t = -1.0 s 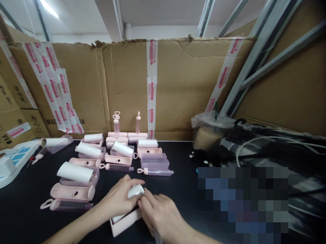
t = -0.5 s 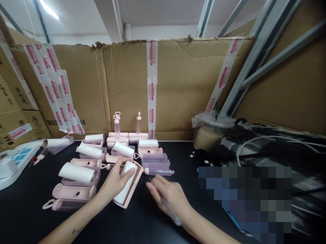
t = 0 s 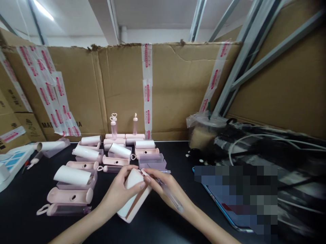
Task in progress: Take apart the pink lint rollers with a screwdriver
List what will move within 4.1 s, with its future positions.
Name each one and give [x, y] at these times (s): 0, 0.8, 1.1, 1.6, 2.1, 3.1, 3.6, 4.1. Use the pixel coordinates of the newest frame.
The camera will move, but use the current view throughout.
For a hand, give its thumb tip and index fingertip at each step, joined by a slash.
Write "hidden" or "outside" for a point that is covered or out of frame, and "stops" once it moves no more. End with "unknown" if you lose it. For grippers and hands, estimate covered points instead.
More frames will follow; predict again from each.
clear-handled screwdriver: [169, 195] [167, 177] [175, 187] [158, 196] [164, 162] [173, 171] [172, 169] [167, 162]
white lint roll: [130, 192] [130, 186] [130, 181] [129, 185] [126, 162] [135, 166] [136, 168] [131, 152]
pink roller frame: [139, 201] [154, 178] [162, 194] stops
left hand: [140, 178]/[134, 166] [137, 177]/[132, 165] [136, 185]/[136, 169] [138, 193]/[138, 177] [123, 159]/[118, 149] [125, 163]/[121, 157] [126, 168]/[123, 160] [122, 154]/[117, 148]
right hand: [146, 177]/[141, 174] [168, 166]/[173, 174] [150, 171]/[145, 165] [145, 189]/[140, 177] [156, 157]/[154, 149] [152, 166]/[150, 159] [153, 171]/[150, 162] [158, 158]/[158, 150]

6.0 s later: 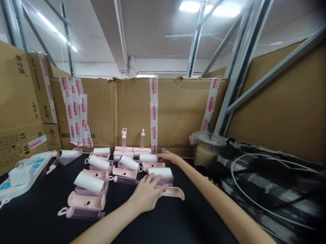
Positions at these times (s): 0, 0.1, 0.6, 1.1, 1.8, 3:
clear-handled screwdriver: hidden [164, 152] [171, 150] [185, 146] [169, 195] hidden
white lint roll: [160, 174] [160, 174] [159, 173] [152, 165] [155, 164] [155, 164]
pink roller frame: [171, 192] [171, 192] [169, 191] [158, 179] stops
pink lint roller with heart handle: [142, 148] [142, 148] [143, 146] [168, 148] [155, 197] [143, 200]
translucent purple roller cover: [165, 182] [165, 182] [163, 181] [157, 171] [162, 168] [162, 168]
left hand: [160, 195]/[168, 186] [160, 194]/[168, 185] [158, 193]/[167, 184] [148, 180]/[157, 173] [148, 208]/[145, 184] [137, 172]/[145, 180]

